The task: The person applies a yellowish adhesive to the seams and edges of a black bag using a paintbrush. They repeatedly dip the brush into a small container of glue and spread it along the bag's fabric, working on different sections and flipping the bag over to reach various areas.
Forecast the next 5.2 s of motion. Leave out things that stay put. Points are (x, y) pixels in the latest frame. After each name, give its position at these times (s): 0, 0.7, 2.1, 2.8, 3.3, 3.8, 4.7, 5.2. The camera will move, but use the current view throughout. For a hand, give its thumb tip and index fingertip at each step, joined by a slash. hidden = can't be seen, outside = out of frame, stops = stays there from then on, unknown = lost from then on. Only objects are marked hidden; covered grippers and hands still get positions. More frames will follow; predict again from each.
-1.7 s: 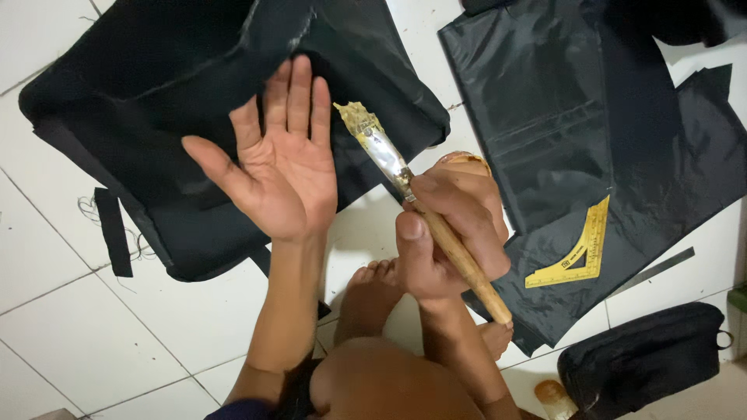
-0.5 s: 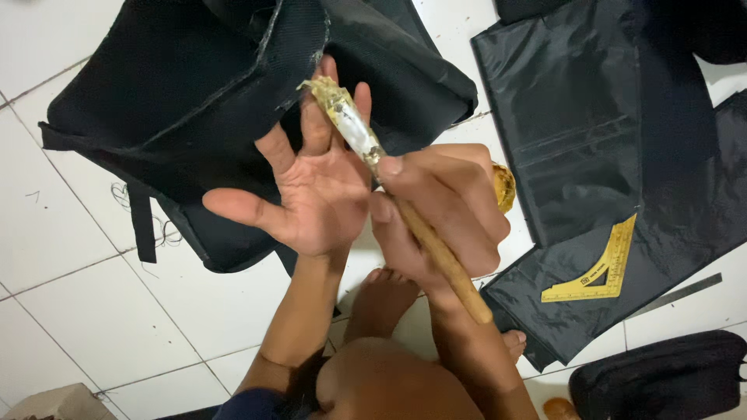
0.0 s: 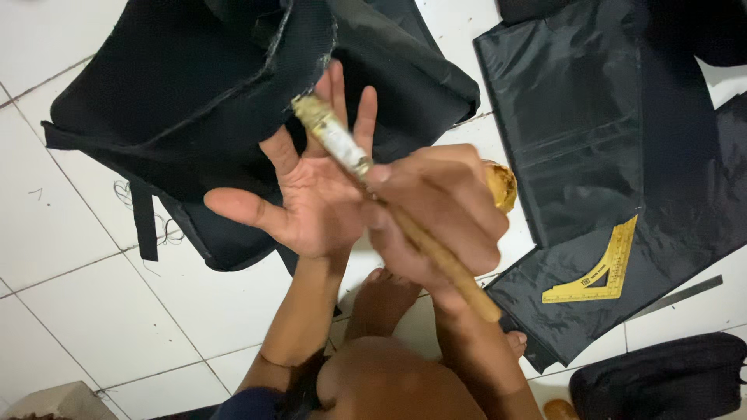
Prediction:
wooden-handled paintbrush: (391, 207) (428, 181) (411, 111) (353, 107) (364, 103) (376, 76) (406, 150) (456, 215)
left hand: (212, 211)/(266, 121) (203, 213)/(257, 124) (183, 268)/(238, 204) (190, 230)/(236, 177) (191, 231)/(236, 171) (195, 234)/(243, 183) (204, 241)/(255, 182) (208, 252)/(257, 194)
right hand: (379, 199)/(381, 175) (403, 187)/(409, 159) (343, 144)/(372, 112) (289, 137)/(337, 132) (291, 128)/(351, 127) (297, 104)/(365, 94) (362, 186)/(377, 211) (436, 210)/(463, 153)

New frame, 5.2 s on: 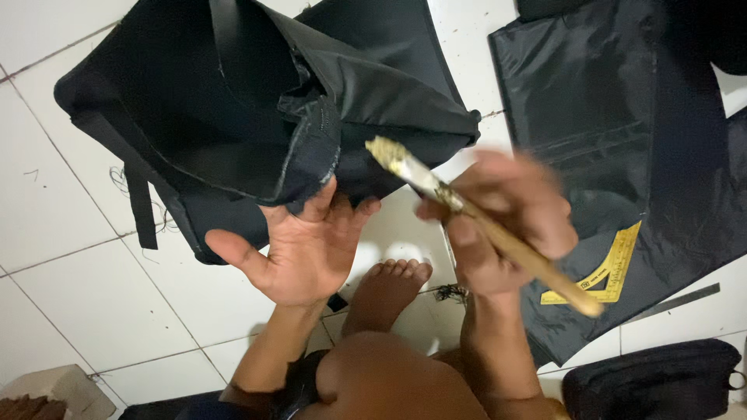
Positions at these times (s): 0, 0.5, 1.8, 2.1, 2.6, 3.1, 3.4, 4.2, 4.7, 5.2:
wooden-handled paintbrush: (479, 222) (435, 212) (435, 118) (435, 101) (440, 88) (486, 52) (474, 34) (367, 116) (376, 68) (373, 24)
black fabric bag: (259, 117) (264, 114) (265, 120) (266, 118) (270, 118) (255, 124) (253, 191) (290, 164) (286, 147) (297, 140)
left hand: (213, 245)/(266, 189) (201, 227)/(255, 177) (233, 198)/(269, 133) (252, 144)/(254, 103) (165, 85)/(218, 72) (139, 127)/(148, 107) (196, 352)/(251, 279) (101, 123)/(84, 98) (152, 126)/(149, 138) (99, 172)/(121, 180)
right hand: (458, 215)/(489, 157) (394, 206)/(398, 182) (369, 140)/(406, 112) (375, 123)/(412, 92) (368, 116)/(419, 83) (407, 61)/(499, 11) (382, 82)/outside (340, 125)/(345, 104) (341, 87)/(359, 47) (336, 64)/(352, 5)

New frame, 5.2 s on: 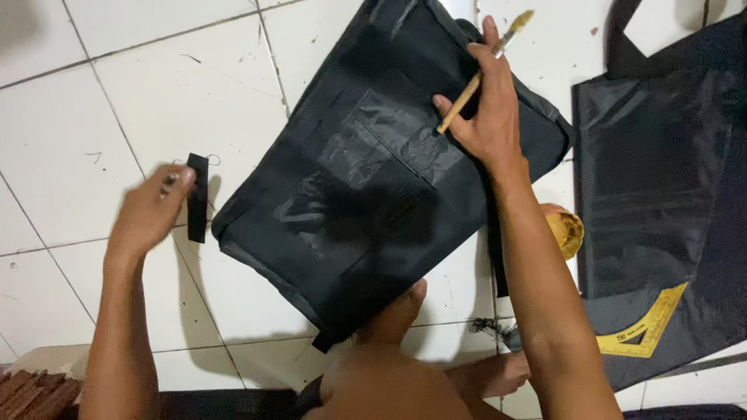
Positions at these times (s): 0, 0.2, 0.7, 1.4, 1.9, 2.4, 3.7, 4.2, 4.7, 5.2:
wooden-handled paintbrush: (483, 73) (493, 76) (620, 265) (643, 291) (601, 274) (624, 290) (437, 150) (428, 151) (441, 132) (432, 144)
black fabric bag: (383, 169) (382, 167) (385, 168) (388, 175) (409, 176) (409, 182) (404, 162) (421, 157) stops
left hand: (187, 175)/(197, 181) (241, 141)/(264, 147) (303, 99)/(321, 95) (322, 140)/(349, 115) (330, 148)/(359, 123) (334, 150)/(362, 123) (315, 122)/(350, 108) (312, 132)/(348, 114) (308, 135)/(346, 115) (306, 138)/(344, 118)
right hand: (436, 104)/(466, 53) (447, 95)/(478, 60) (617, 249)/(621, 249) (645, 276)/(643, 275) (585, 259)/(580, 260) (600, 270)/(592, 268) (408, 128)/(419, 121) (401, 134)/(407, 127) (414, 119)/(416, 112) (405, 129)/(407, 123)

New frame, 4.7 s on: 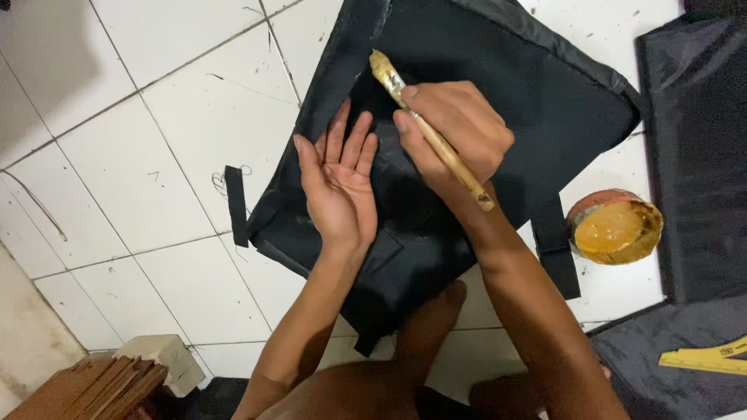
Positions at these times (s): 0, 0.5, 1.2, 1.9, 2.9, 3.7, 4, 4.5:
wooden-handled paintbrush: (430, 131) (422, 146) (506, 134) (681, 281) (489, 197) (446, 147) (448, 135) (453, 138)
black fabric bag: (423, 157) (424, 157) (424, 160) (440, 164) (433, 173) (429, 162) stops
left hand: (299, 147)/(340, 120) (298, 150)/(339, 124) (299, 155)/(337, 128) (330, 159)/(335, 117) (325, 180)/(351, 129) (318, 171)/(347, 125) (314, 171)/(349, 129) (311, 168)/(347, 133)
right hand: (395, 120)/(399, 111) (387, 133)/(391, 125) (481, 109)/(490, 94) (648, 271)/(639, 260) (453, 192)/(456, 173) (406, 142)/(408, 129) (407, 131)/(409, 124) (413, 131)/(419, 116)

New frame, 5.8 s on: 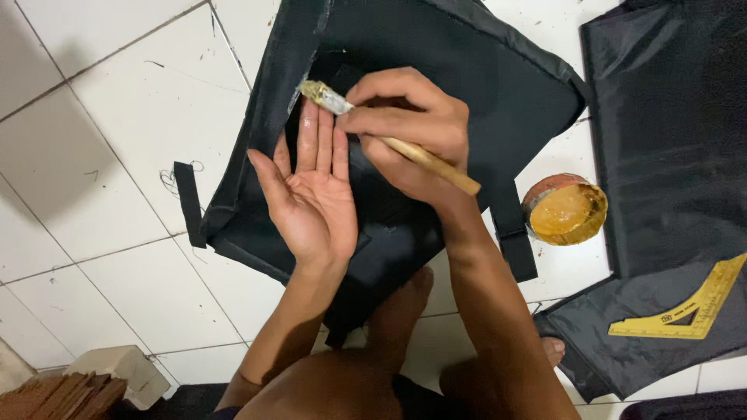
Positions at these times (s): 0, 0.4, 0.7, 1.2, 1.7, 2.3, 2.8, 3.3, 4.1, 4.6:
wooden-handled paintbrush: (389, 138) (510, 163) (697, 247) (697, 260) (716, 253) (347, 68) (474, 112) (653, 249) (643, 257) (405, 93)
black fabric bag: (379, 152) (382, 152) (385, 153) (397, 155) (372, 151) (372, 154) (366, 142) (362, 142) (364, 152) (355, 149)
left hand: (252, 163)/(287, 136) (253, 160)/(286, 122) (258, 146)/(287, 105) (280, 126)/(282, 114) (319, 121)/(265, 102) (310, 148)/(264, 123) (330, 144)/(268, 115) (328, 128)/(302, 141) (314, 152)/(298, 155) (302, 168)/(283, 154)
right hand: (364, 115)/(341, 126) (466, 152)/(475, 142) (700, 240)/(687, 224) (694, 245)/(685, 235) (729, 276)/(706, 234) (293, 48)/(302, 37) (451, 100)/(456, 105) (662, 250)/(616, 236) (637, 248)/(612, 259) (374, 94)/(374, 79)

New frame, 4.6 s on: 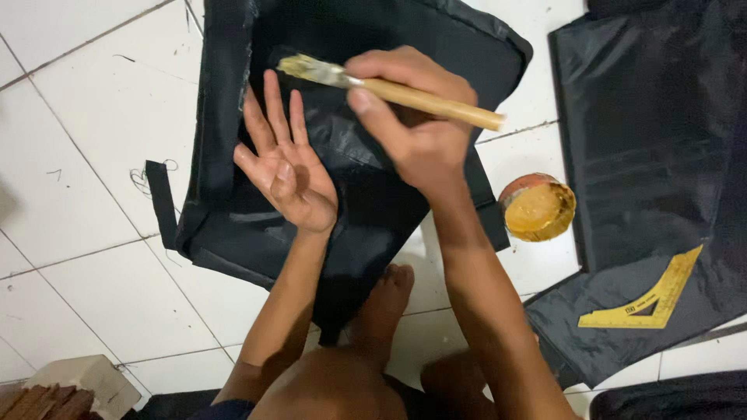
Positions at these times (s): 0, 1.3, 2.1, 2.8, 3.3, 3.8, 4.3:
wooden-handled paintbrush: (389, 91) (362, 45) (339, 72) (346, 64) (448, 150) (617, 231) (623, 246)
black fabric bag: (338, 146) (331, 131) (331, 134) (332, 138) (333, 148) (335, 155) (337, 159)
left hand: (285, 165)/(266, 150) (273, 169)/(264, 158) (270, 170)/(257, 153) (266, 174)/(263, 160) (218, 173)/(224, 155) (195, 167)/(215, 147) (208, 171)/(224, 170)
right hand: (359, 91)/(359, 76) (329, 43)/(325, 31) (301, 71)/(295, 66) (307, 67)/(302, 56) (414, 165)/(415, 152) (587, 232)/(584, 224) (590, 255)/(581, 252)

